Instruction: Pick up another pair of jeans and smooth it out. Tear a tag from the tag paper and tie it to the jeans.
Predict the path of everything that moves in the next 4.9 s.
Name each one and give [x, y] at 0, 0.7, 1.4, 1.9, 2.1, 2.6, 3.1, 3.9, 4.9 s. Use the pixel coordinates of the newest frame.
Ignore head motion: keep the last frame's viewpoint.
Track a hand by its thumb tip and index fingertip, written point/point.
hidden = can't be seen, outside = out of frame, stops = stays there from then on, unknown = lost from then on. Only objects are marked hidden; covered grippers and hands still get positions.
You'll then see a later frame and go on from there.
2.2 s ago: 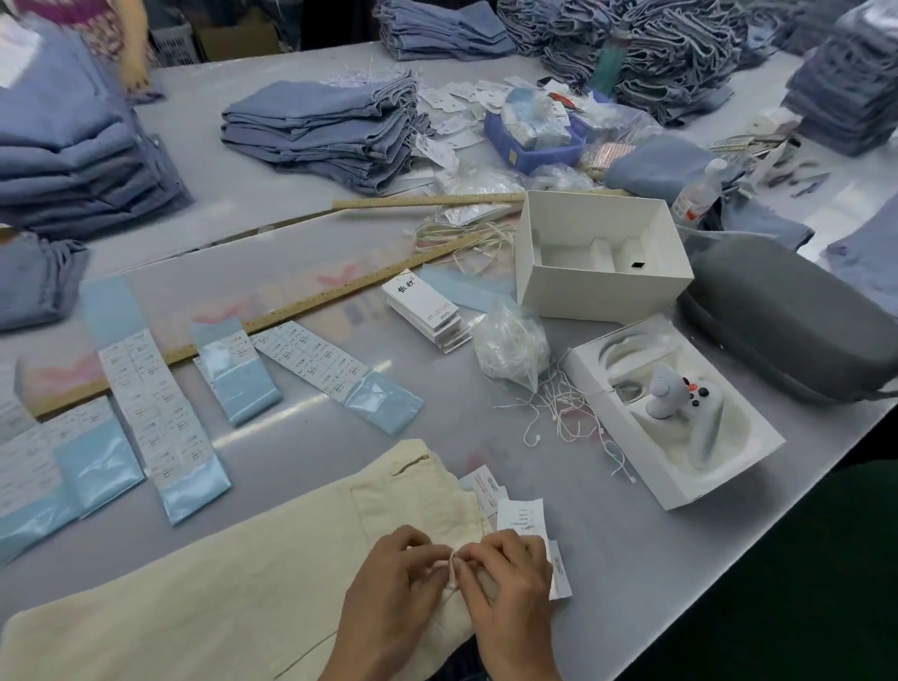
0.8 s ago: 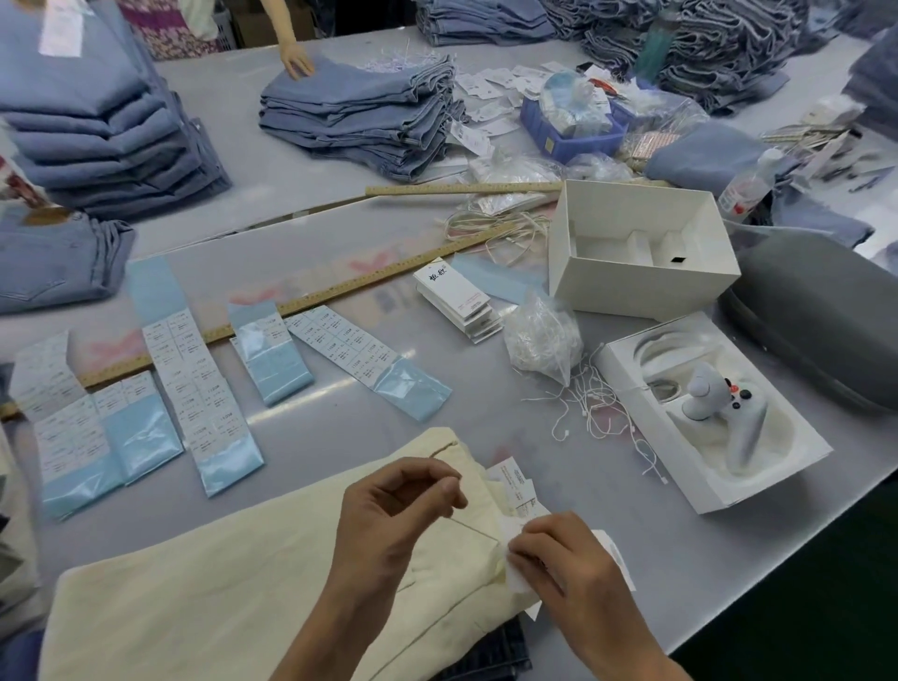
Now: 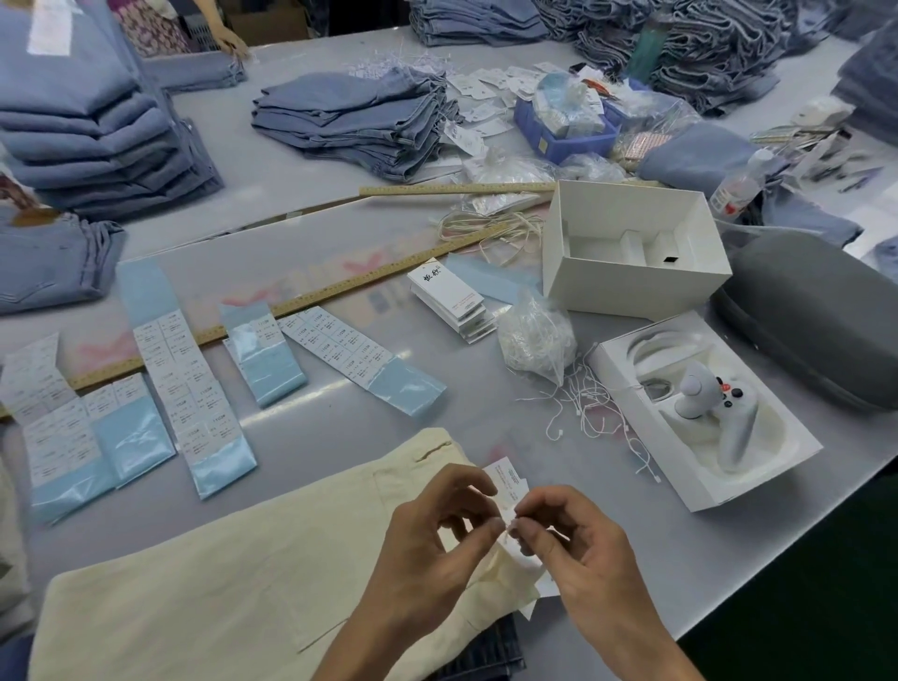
gray-green trousers: hidden outside outside outside outside outside [331, 658] [301, 644] [331, 633]
white hang tag: [526, 548] [518, 508] hidden hidden hidden hidden hidden hidden hidden
white tag string: [508, 528] [494, 571] hidden hidden hidden hidden hidden hidden hidden
left hand: [500, 521]/[491, 491] [505, 568]/[483, 546] outside outside outside unknown
right hand: [517, 528]/[518, 518] [496, 571]/[498, 563] [233, 518]/[208, 526] outside outside [52, 464]/[8, 490] [591, 523]/[543, 505] [476, 605]/[475, 564] [412, 521]/[412, 533]

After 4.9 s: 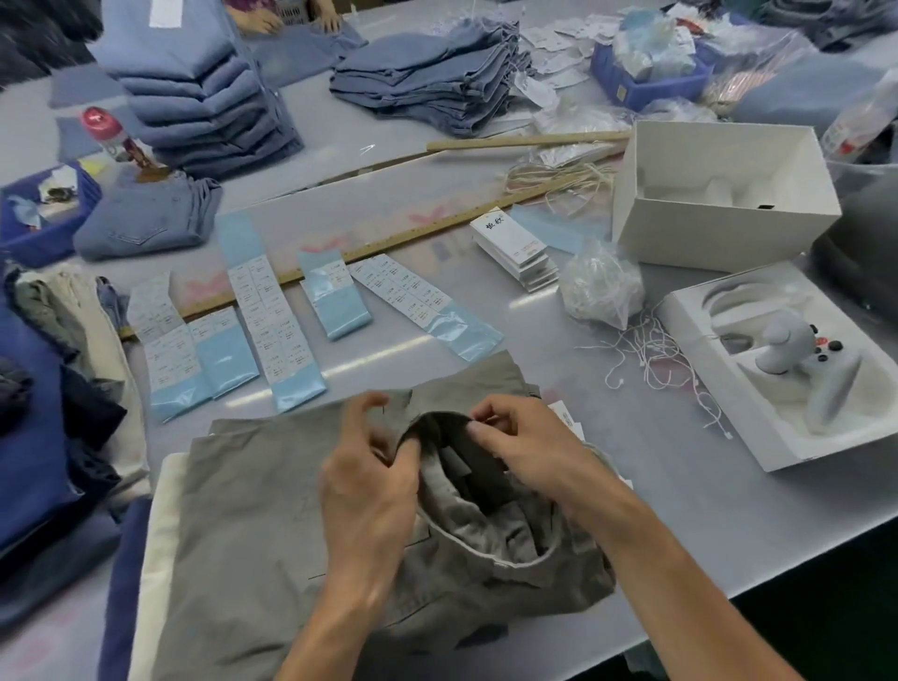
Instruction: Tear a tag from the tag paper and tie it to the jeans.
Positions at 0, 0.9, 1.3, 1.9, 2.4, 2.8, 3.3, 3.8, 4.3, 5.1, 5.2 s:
gray-green trousers: [386, 527] [380, 536] [465, 461] stops
white hang tag: hidden hidden hidden hidden hidden hidden hidden hidden [433, 203] [504, 220] [504, 222]
small white label sticker: [337, 277] [337, 277] [337, 277] [337, 277] [337, 277] [337, 277] [335, 277] [372, 212] [396, 244] [596, 292] [605, 312]
left hand: [405, 431]/[402, 394] [387, 484]/[409, 490] [346, 461]/[340, 439] [360, 527]/[371, 502] [249, 383]/[245, 363] [338, 294]/[312, 269] [345, 301]/[311, 275] [345, 300]/[316, 276] [385, 243]/[389, 247] [538, 245]/[527, 235] [539, 253]/[526, 245]
right hand: [464, 425]/[463, 434] [425, 409]/[421, 414] [506, 367]/[495, 351] [442, 393]/[440, 378] [322, 332]/[317, 335] [343, 275]/[340, 269] [338, 290]/[338, 282] [364, 205]/[358, 201] [404, 267]/[401, 258] [601, 297]/[604, 293] [609, 321]/[612, 312]

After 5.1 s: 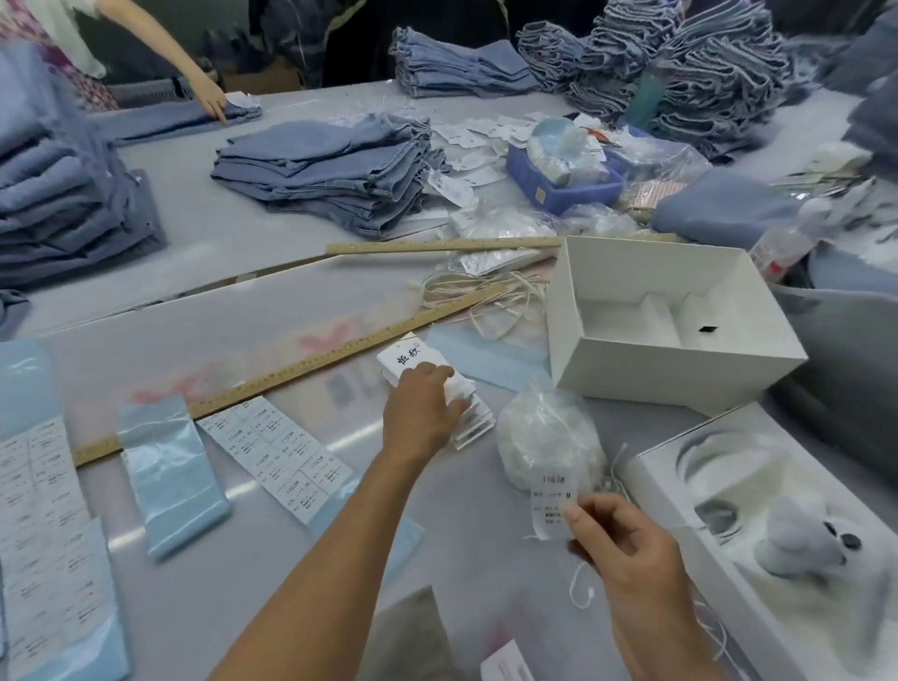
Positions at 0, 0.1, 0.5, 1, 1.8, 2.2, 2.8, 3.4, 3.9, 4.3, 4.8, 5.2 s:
white hang tag: [418, 365] [418, 364] [431, 364] [404, 493] outside outside outside outside outside outside outside outside
small white label sticker: [553, 503] [567, 522] [592, 559] [617, 530] outside outside outside outside outside outside outside outside
white tag string: hidden hidden hidden hidden hidden hidden hidden hidden hidden hidden [621, 594] [577, 563]
left hand: [464, 395]/[450, 378] [467, 401]/[449, 387] [430, 363]/[428, 372] [414, 561]/[422, 574] outside outside outside outside outside outside outside outside
right hand: [561, 512]/[564, 507] [573, 535]/[577, 529] [601, 576]/[606, 569] [626, 547]/[636, 551] outside outside outside outside outside [596, 615]/[592, 591] [633, 615]/[633, 615] [597, 579]/[597, 584]

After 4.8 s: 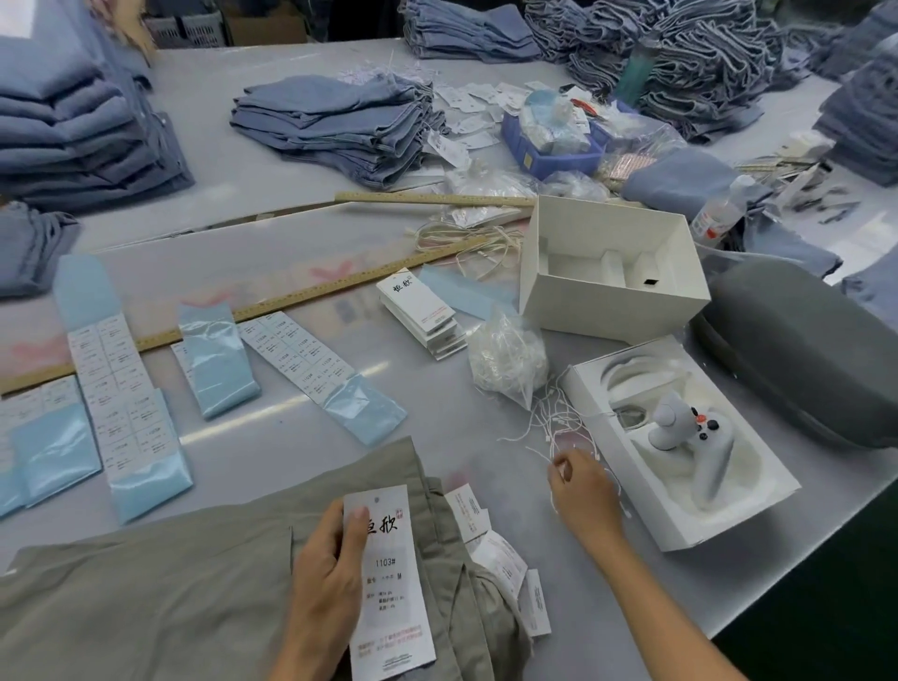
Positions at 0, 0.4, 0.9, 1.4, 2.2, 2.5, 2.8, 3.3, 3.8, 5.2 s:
white hang tag: [386, 583] [379, 594] [355, 634] [369, 661] [500, 564] [485, 595] [521, 645] [475, 596] stops
white tag string: [547, 456] [519, 438] [401, 513] [391, 518] [420, 509] [443, 609] [390, 544] [353, 518] [354, 509] [384, 492]
left hand: [367, 512]/[385, 517] [372, 512]/[378, 516] [371, 512]/[388, 489] [376, 524]/[374, 509] [407, 484]/[403, 479] [376, 551]/[373, 526] [371, 508]/[364, 513] [348, 516]/[363, 499] [344, 503]/[343, 505] [384, 487]/[378, 466]
right hand: [554, 470]/[554, 470] [533, 448]/[532, 453] [378, 510]/[378, 510] [374, 516]/[374, 518] [444, 502]/[443, 498] [445, 604]/[449, 608] [395, 537]/[402, 544] [365, 520]/[363, 520] [383, 507]/[374, 502] [402, 471]/[396, 469]

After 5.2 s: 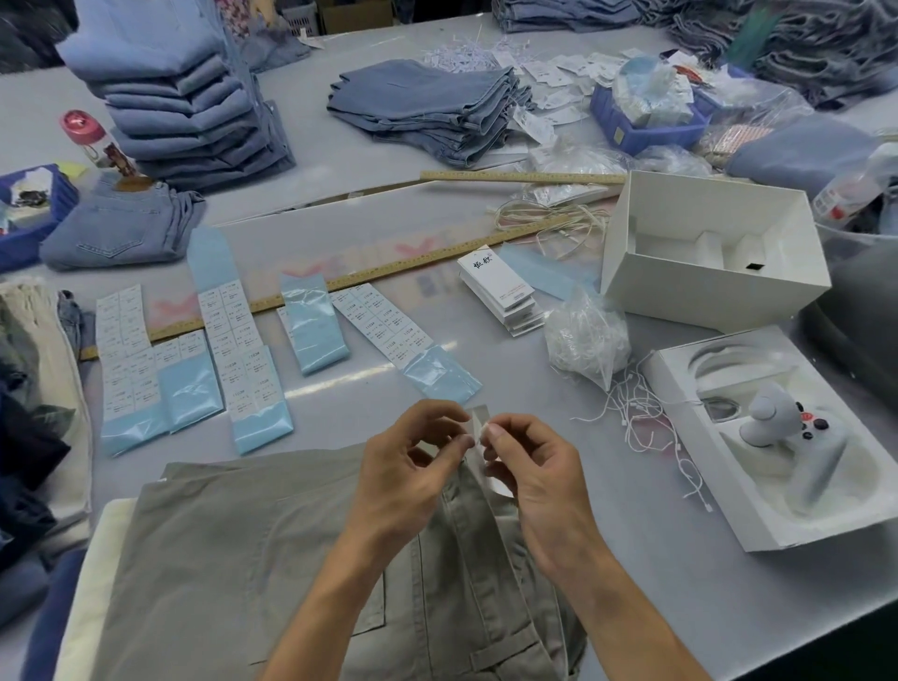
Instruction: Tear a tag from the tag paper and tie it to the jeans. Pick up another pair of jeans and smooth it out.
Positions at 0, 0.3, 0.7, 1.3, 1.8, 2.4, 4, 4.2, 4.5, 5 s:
dark embroidered jeans: hidden hidden hidden hidden hidden outside [345, 583] [342, 632] [329, 627] outside
white tag string: [477, 440] [477, 441] [469, 438] [465, 453] [456, 456] [464, 462] [464, 462] [464, 462] hidden hidden
left hand: [470, 442]/[467, 420] [472, 434]/[462, 417] [465, 436]/[457, 429] [461, 451]/[460, 448] [461, 458]/[455, 451] [71, 541]/[66, 523] [231, 618]/[266, 538] [271, 677]/[247, 594] [210, 638]/[181, 590] [391, 570]/[388, 570]
right hand: [488, 428]/[482, 425] [486, 426]/[479, 422] [479, 434]/[468, 429] [467, 442]/[465, 438] [458, 451]/[453, 446] [201, 514]/[165, 503] unknown

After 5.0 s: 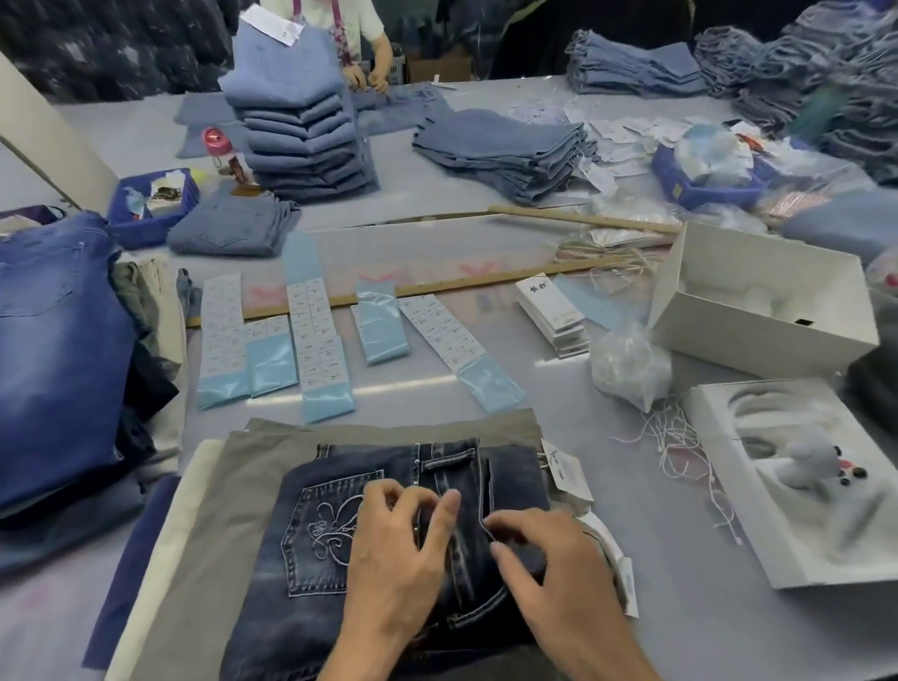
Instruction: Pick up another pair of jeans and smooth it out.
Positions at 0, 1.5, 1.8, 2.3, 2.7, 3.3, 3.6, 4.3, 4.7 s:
left hand: [458, 502]/[446, 515] [354, 569]/[401, 511] [405, 516]/[402, 494] [384, 533]/[390, 516] [364, 483]/[367, 477] [482, 558]/[468, 521] [498, 572]/[425, 561] [371, 529]/[344, 555] [394, 512]/[380, 543]
right hand: [489, 549]/[477, 529] [397, 565]/[379, 541] [460, 622]/[459, 649] [468, 650]/[458, 665] [386, 663]/[387, 678] [500, 569]/[502, 562] [487, 566]/[489, 530] [475, 551]/[462, 503] [426, 518]/[421, 531]

